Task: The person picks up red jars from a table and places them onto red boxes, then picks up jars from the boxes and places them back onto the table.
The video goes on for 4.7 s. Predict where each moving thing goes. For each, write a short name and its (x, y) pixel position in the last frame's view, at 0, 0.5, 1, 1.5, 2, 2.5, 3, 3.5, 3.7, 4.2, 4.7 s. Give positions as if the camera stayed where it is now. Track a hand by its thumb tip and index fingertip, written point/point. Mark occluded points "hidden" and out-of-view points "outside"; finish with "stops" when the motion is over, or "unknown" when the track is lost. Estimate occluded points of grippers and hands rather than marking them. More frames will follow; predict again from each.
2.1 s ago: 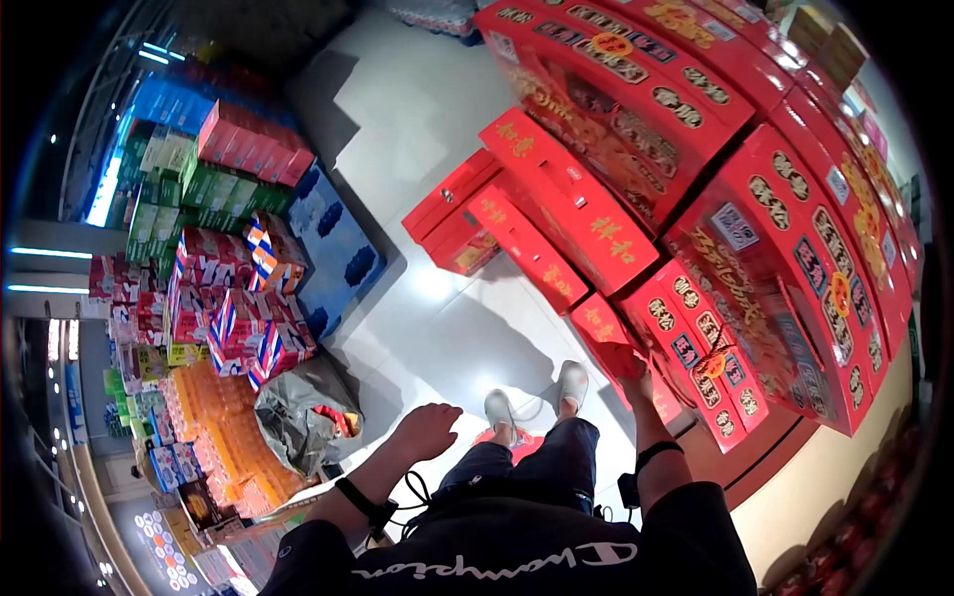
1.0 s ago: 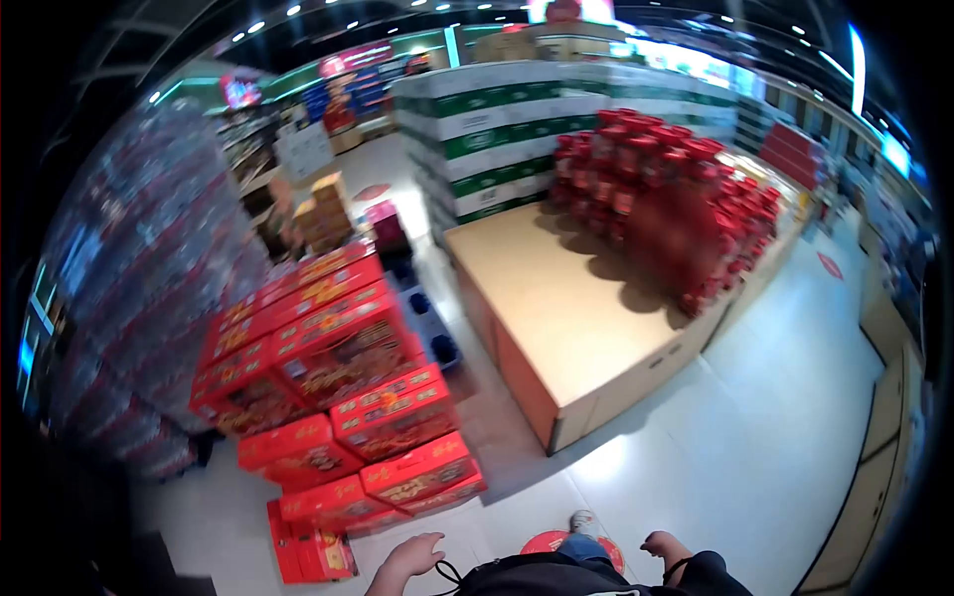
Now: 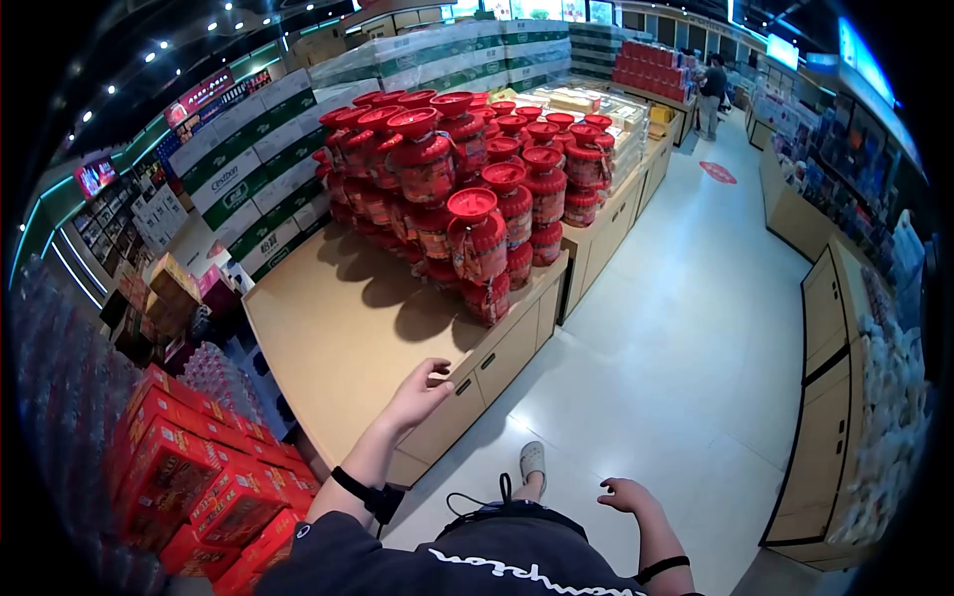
red plastic snack jar: (477, 238) (477, 238) (477, 243) (475, 240) (459, 245) (476, 393) (500, 560) outside outside outside hidden
red plastic snack jar: (510, 204) (510, 204) (502, 211) (501, 221) (505, 194) (488, 230) (430, 407) (346, 513) (305, 541) (239, 569) (115, 497)
left hand: (453, 385)/(452, 369) (471, 199)/(462, 191) (481, 200)/(463, 200) (475, 199)/(465, 202) (453, 211)/(447, 211) (468, 370)/(461, 383) (490, 559)/(483, 568) outside outside outside unknown
right hand: (600, 499)/(605, 485) (613, 284)/(614, 276) (512, 166)/(505, 161) (502, 178)/(493, 179) (506, 148)/(500, 147) (482, 184)/(471, 184) (412, 382)/(396, 384) (318, 519)/(309, 519) (279, 547)/(272, 545) (203, 571)/(199, 564) (86, 485)/(84, 480)

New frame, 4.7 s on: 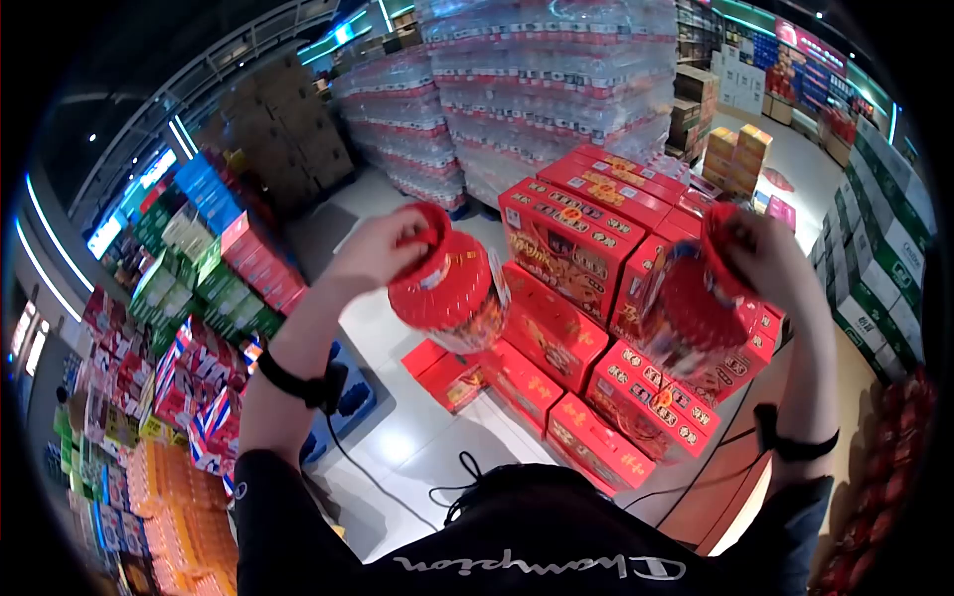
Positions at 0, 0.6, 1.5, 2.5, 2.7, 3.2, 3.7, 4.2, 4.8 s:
red plastic snack jar: (447, 286) (552, 121) (597, 134) stops
red plastic snack jar: (696, 298) (675, 162) (654, 158) stops
left hand: (423, 252)/(424, 235) (551, 84)/(559, 79) (600, 95)/(604, 92) (658, 406)/(674, 401) (721, 541)/(735, 539) outside unknown
right hand: (734, 249)/(732, 234) (670, 107)/(671, 101) (649, 112)/(650, 106) (687, 567)/(700, 563) outside unknown

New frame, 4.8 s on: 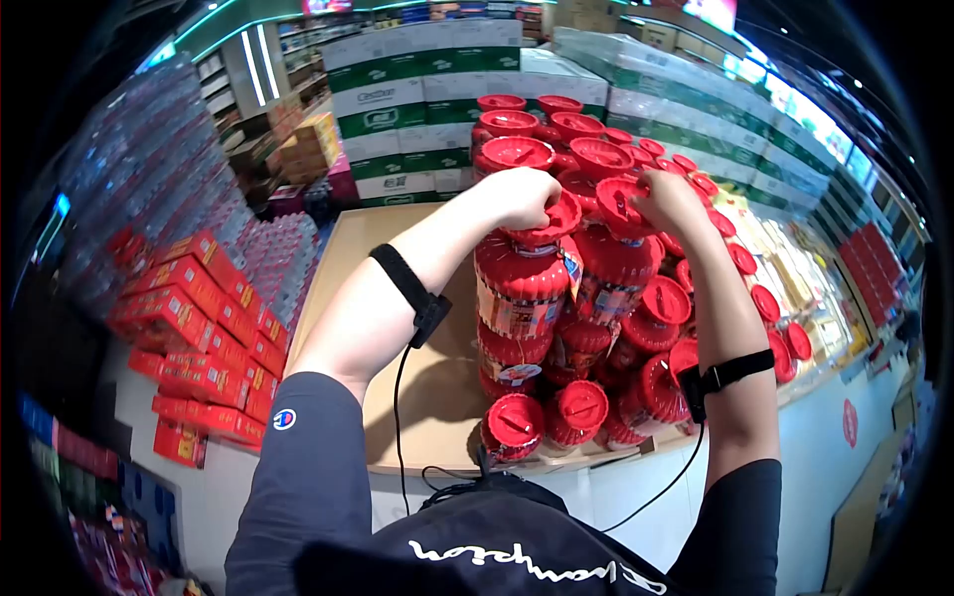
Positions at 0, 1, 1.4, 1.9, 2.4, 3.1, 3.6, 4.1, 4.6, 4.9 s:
red plastic snack jar: (525, 271) outside outside outside (94, 505) (78, 339) (97, 289) (109, 284) stops
red plastic snack jar: (616, 256) (421, 477) (259, 557) (167, 492) (120, 418) (104, 318) (113, 281) (120, 281) stops
left hand: (541, 219)/(545, 205) outside outside unknown
right hand: (632, 203)/(642, 187) (398, 474)/(389, 452) (211, 560)/(201, 543) (128, 483)/(124, 472) (92, 405)/(91, 396) (83, 304)/(84, 297) (94, 269)/(96, 263) (102, 267)/(104, 260) stops

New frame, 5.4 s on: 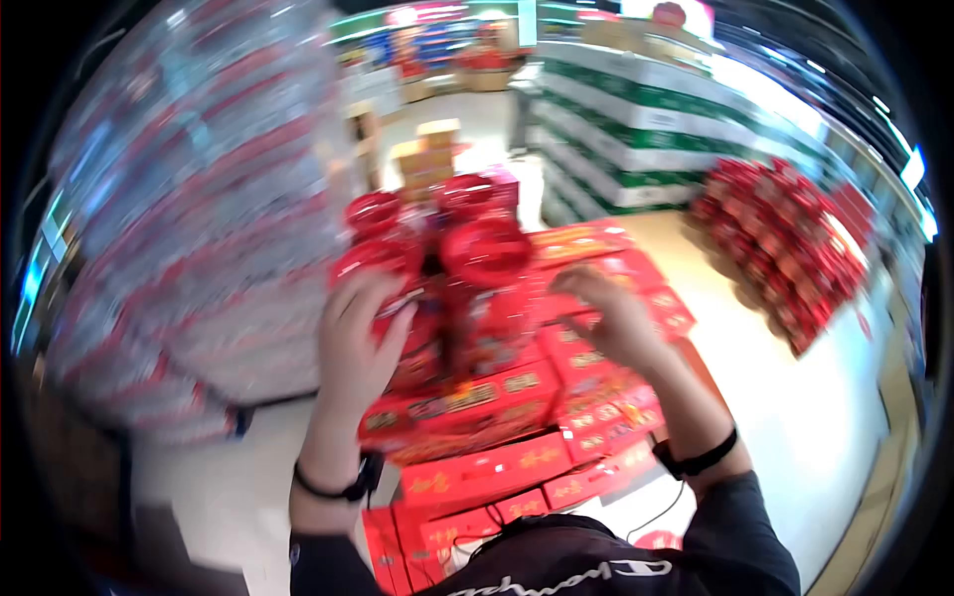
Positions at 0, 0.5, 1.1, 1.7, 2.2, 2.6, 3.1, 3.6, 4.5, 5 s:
red plastic snack jar: hidden (810, 332) (810, 332) (810, 332) (810, 332) (810, 330) (805, 341) (830, 385) (838, 492) (799, 500)
red plastic snack jar: hidden (824, 314) (824, 314) (824, 314) (824, 314) (824, 314) (824, 312) (836, 321) (837, 395) (815, 332)
left hand: (406, 306)/(398, 287) (700, 470)/(703, 455) (832, 434)/(832, 429) (856, 361)/(855, 357) (847, 332)/(844, 326) (828, 319)/(826, 315) (828, 327)/(823, 329) (849, 358)/(846, 364) (863, 471)/(862, 478) (839, 471)/(838, 480)
right hand: (565, 322)/(555, 291) (752, 475)/(750, 452) (839, 473)/(839, 463) (870, 405)/(869, 400) (865, 347)/(863, 343) (842, 318)/(839, 311) (827, 308)/(824, 308) (840, 318)/(835, 315) (841, 389)/(836, 385) (823, 319)/(818, 311)

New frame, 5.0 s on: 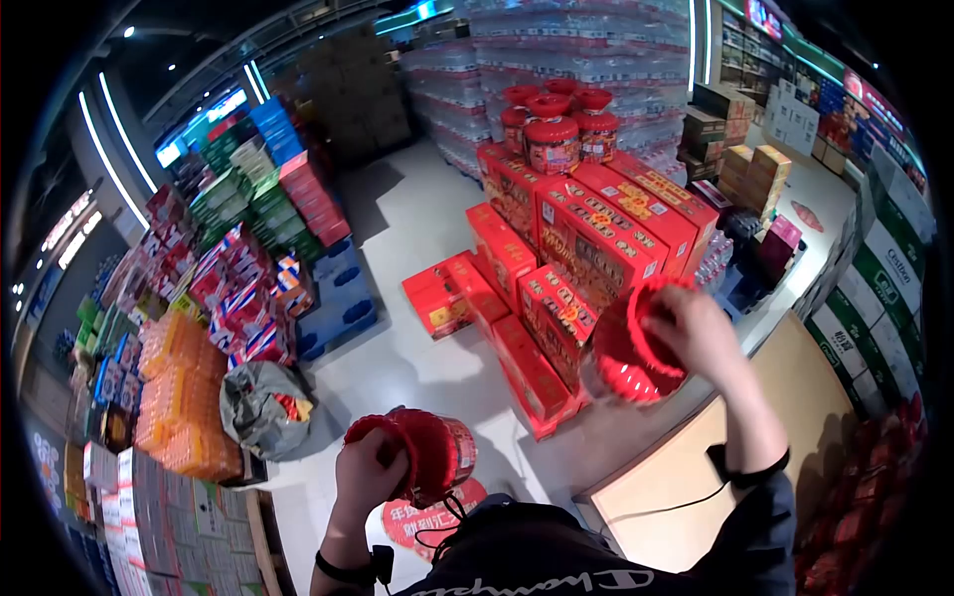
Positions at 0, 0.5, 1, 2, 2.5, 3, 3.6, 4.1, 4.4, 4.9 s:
red plastic snack jar: (420, 454) (485, 283) (520, 260) (631, 204) (677, 183) (697, 168) stops
red plastic snack jar: (641, 346) (660, 166) (643, 137) stops
left hand: (406, 452)/(394, 446) (473, 256)/(462, 250) (510, 216)/(499, 212) (651, 128)/(641, 119) (607, 130)/(599, 108) (516, 173)/(509, 164) (525, 176)/(516, 167) (501, 208)/(498, 188) (508, 251)/(511, 236) (589, 406)/(612, 397)
right hand: (653, 323)/(663, 310) (659, 120)/(673, 122) (636, 104)/(645, 103) (644, 159)/(649, 148) (699, 141)/(696, 134) (704, 129)/(706, 128) (697, 132)/(701, 133) (694, 206)/(695, 200) (642, 357)/(647, 352) (585, 572)/(616, 573)

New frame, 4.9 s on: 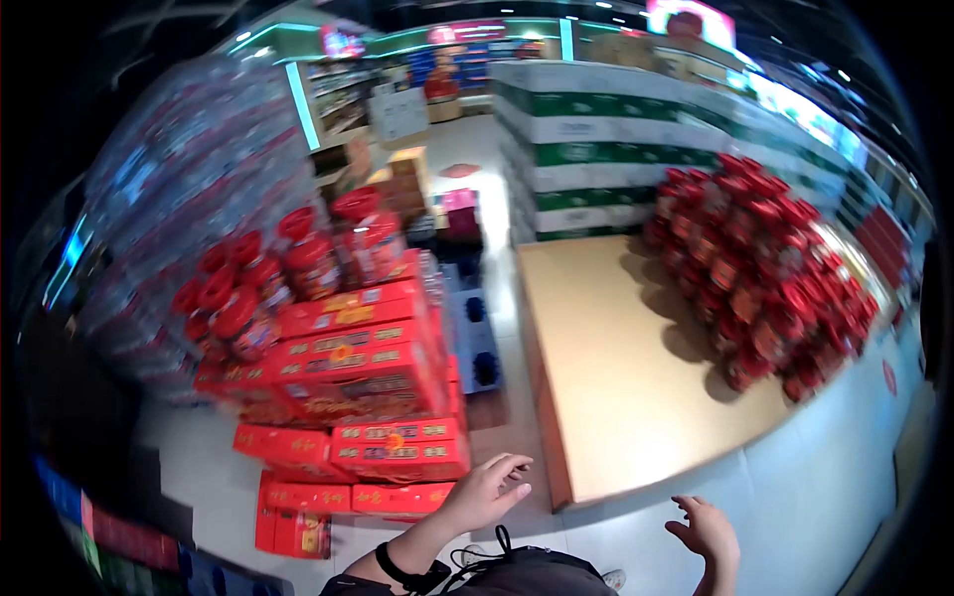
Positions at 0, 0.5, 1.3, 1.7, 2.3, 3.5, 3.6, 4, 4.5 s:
red plastic snack jar: hidden (780, 322) (780, 322) (779, 320) (767, 331) outside outside outside outside
red plastic snack jar: hidden (798, 308) (798, 308) (797, 305) (782, 317) (752, 497) (738, 520) (635, 554) (476, 518)
left hand: (527, 488)/(528, 463) (815, 501)/(818, 486) (827, 316)/(821, 311) (813, 290)/(799, 285) (800, 298)/(793, 291) (807, 575)/(801, 580) outside outside outside
right hand: (668, 526)/(678, 499) (807, 577)/(818, 561) (853, 368)/(852, 355) (822, 295)/(822, 282) (810, 290)/(810, 274) (819, 478)/(810, 472) (806, 506)/(796, 501) (690, 575)/(675, 567) (471, 549)/(459, 531)

